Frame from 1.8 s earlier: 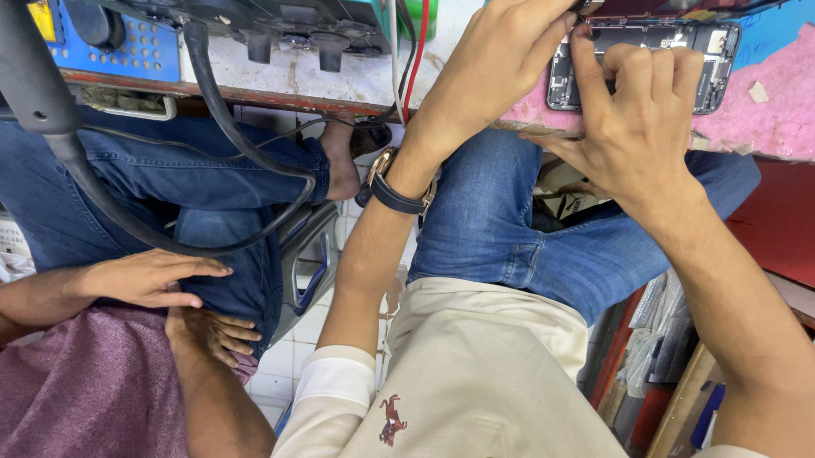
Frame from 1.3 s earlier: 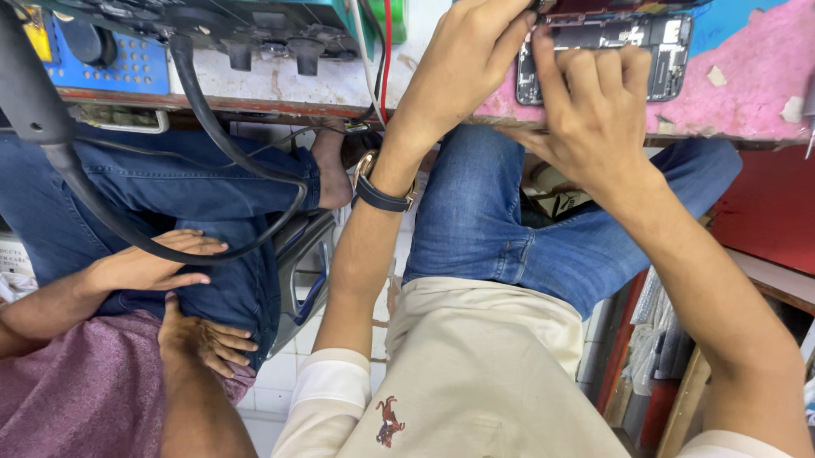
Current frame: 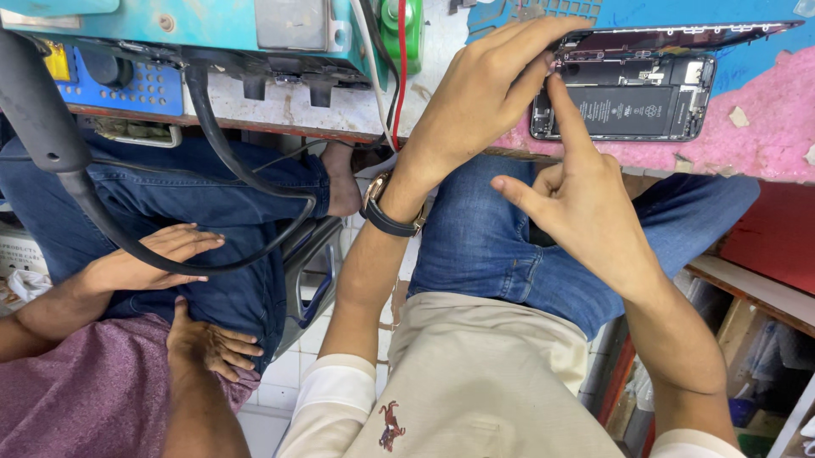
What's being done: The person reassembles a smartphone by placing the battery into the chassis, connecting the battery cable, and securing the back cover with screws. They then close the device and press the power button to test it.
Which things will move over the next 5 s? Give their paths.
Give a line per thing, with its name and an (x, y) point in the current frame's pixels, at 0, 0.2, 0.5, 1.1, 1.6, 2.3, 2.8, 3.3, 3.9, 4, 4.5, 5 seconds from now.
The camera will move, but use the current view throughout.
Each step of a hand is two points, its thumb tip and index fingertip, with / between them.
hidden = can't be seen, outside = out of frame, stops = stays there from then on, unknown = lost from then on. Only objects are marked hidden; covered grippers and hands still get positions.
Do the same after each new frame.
opened smartphone with attached screen: (624, 87) (621, 89) (619, 92) (622, 98) (630, 88) (640, 92) (638, 93) (631, 77) (628, 69) (627, 71) (629, 75) (629, 68)
left hand: (547, 60)/(577, 19) (545, 61)/(575, 21) (545, 63)/(574, 25) (542, 62)/(570, 24) (551, 56)/(586, 14) (552, 62)/(590, 20) (554, 58)/(590, 20) (541, 43)/outside (537, 40)/outside (539, 40)/outside (544, 41)/outside (540, 36)/outside
right hand: (501, 186)/(563, 76) (499, 179)/(567, 68) (492, 183)/(566, 71) (498, 176)/(553, 93) (591, 162)/(679, 88) (578, 163)/(669, 85) (586, 169)/(658, 117) (566, 172)/(636, 127) (739, 150)/(778, 113) outside outside outside

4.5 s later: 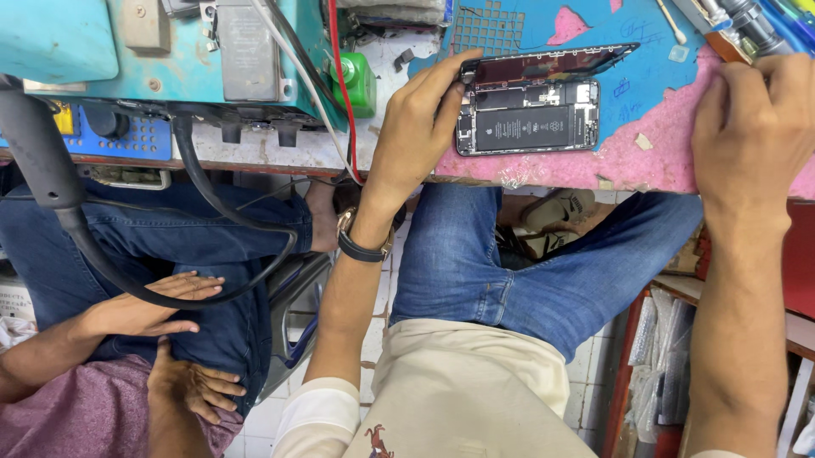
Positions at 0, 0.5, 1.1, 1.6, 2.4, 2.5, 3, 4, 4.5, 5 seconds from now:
right hand: (721, 104)/(718, 98) (769, 126)/(769, 109) (740, 125)/(738, 114) (740, 134)/(732, 115) (757, 144)/(754, 122) (746, 132)/(747, 109) (743, 117)/(736, 86) (679, 128)/(682, 128) (662, 153)/(662, 145) (611, 162)/(622, 147)

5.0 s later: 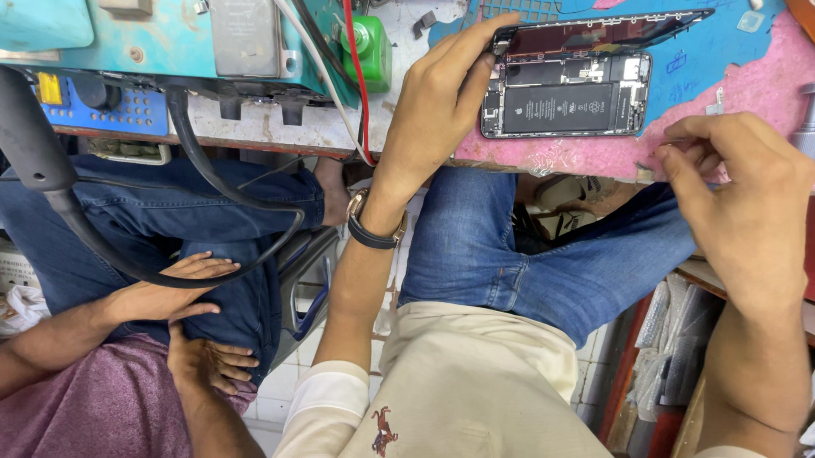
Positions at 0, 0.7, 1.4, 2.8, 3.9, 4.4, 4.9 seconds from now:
opened smartphone with attached screen: (568, 81) (563, 83) (563, 83) (591, 91) (600, 87) (604, 87) (594, 83)
long thin metal connector bracket: (662, 142) (586, 111) (590, 68) (609, 75) (613, 78) (604, 79) (596, 72)
left hand: (490, 57)/(511, 14) (487, 57)/(507, 12) (489, 57)/(506, 18) (617, 150)/(610, 83) (609, 145)/(610, 78) (594, 142)/(619, 89) (586, 150)/(579, 92)
right hand: (658, 149)/(674, 133) (614, 121)/(603, 111) (612, 107)/(592, 88) (717, 39)/(695, 33) (735, 33)/(705, 32) (734, 36)/(704, 33) (683, 98)/(669, 80)

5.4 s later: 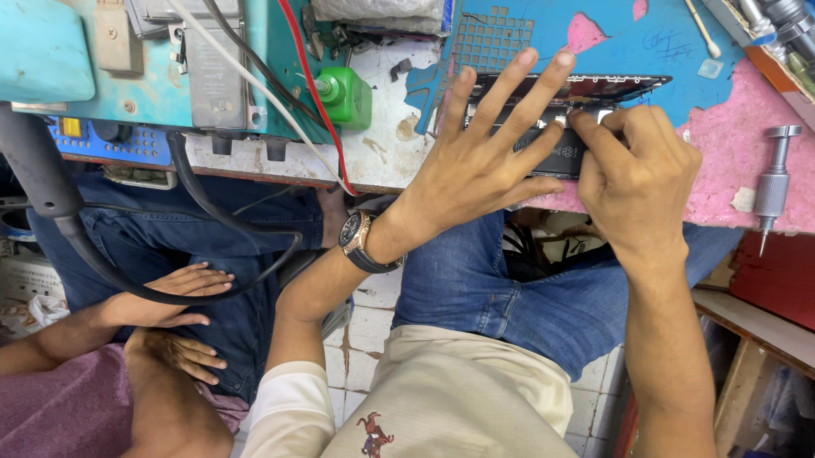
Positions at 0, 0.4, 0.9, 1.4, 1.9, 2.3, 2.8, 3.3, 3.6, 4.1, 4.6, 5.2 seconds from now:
silver screwdriver with thick knurled grip: (772, 188) (772, 188) (772, 188) (767, 183) (773, 192) (774, 138) (752, 119) stops
dark gray precision screwdriver: hidden hidden hidden hidden hidden hidden hidden (712, 147) (730, 144) (683, 133) (701, 137) (674, 131)
left hand: (552, 185)/(537, 132) (552, 184)/(538, 131) (548, 187)/(542, 136) (543, 189)/(537, 138) (545, 190)/(541, 136) (545, 192)/(540, 138) (547, 191)/(539, 137) (541, 190)/(537, 138) (540, 190)/(538, 137) (539, 192)/(537, 139) (540, 191)/(536, 141) (532, 156)/(532, 141)
right hand: (598, 138)/(576, 116) (609, 136)/(583, 118) (695, 143)/(665, 120) (741, 182)/(771, 162) (757, 210)/(782, 186) (767, 190)/(779, 155) (808, 108)/(812, 94) (710, 133)/(730, 135) (704, 141)/(759, 129) (661, 147)/(761, 131) (680, 143)/(752, 125) (653, 145)/(723, 122)

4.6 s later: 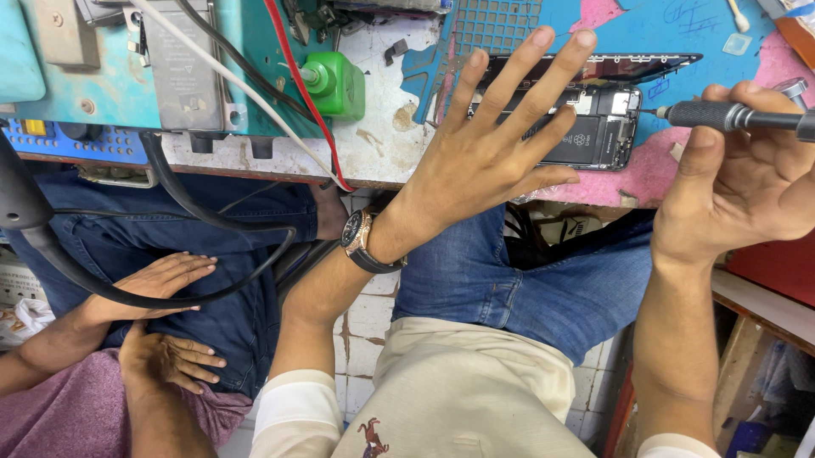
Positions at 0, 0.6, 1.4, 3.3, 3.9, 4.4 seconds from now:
silver screwdriver with thick knurled grip: (792, 97) (792, 97) (792, 97) (792, 97) (672, 164) (664, 162)
dark gray precision screwdriver: (731, 117) (703, 111) (692, 108) hidden hidden hidden
left hand: (551, 177)/(547, 123) (543, 140)/(543, 123) (537, 130)/(542, 125) stops
right hand: (707, 125)/(789, 104) (680, 128)/(757, 101) (665, 124)/(759, 97) unknown

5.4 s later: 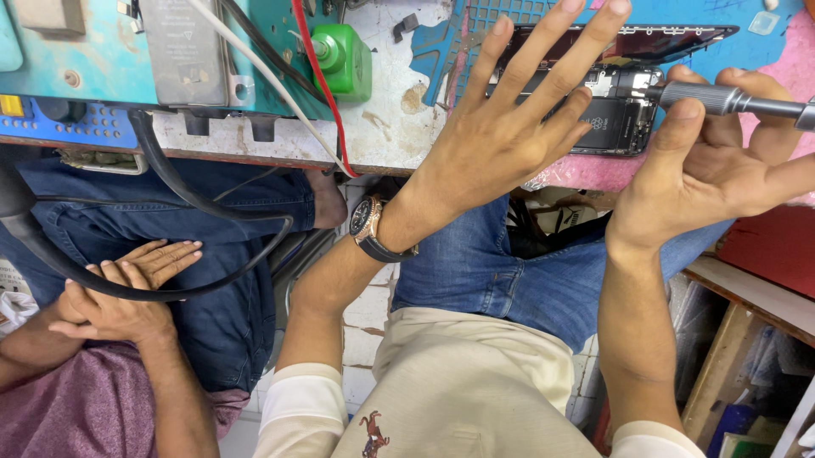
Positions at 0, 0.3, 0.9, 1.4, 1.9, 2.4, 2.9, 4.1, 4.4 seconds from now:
silver screwdriver with thick knurled grip: (722, 100) (722, 99) (712, 90) (705, 90) (707, 95) (651, 82) (665, 67) (675, 59) (717, 86)
left hand: (550, 129)/(551, 105) (554, 115)/(549, 108) (560, 121)/(552, 102) (554, 127)/(552, 101) (558, 126)/(557, 100) (557, 122)/(567, 91) (550, 130)/(568, 93) (551, 123)/(566, 94) (549, 128)/(560, 95)
right hand: (685, 103)/(812, 117) (683, 98)/outside (667, 104)/(801, 101) (663, 99)/(797, 97) (664, 103)/(794, 103) (635, 96)/(713, 65) (683, 107)/(747, 34) (651, 73)/(744, 12) (711, 98)/(799, 62)

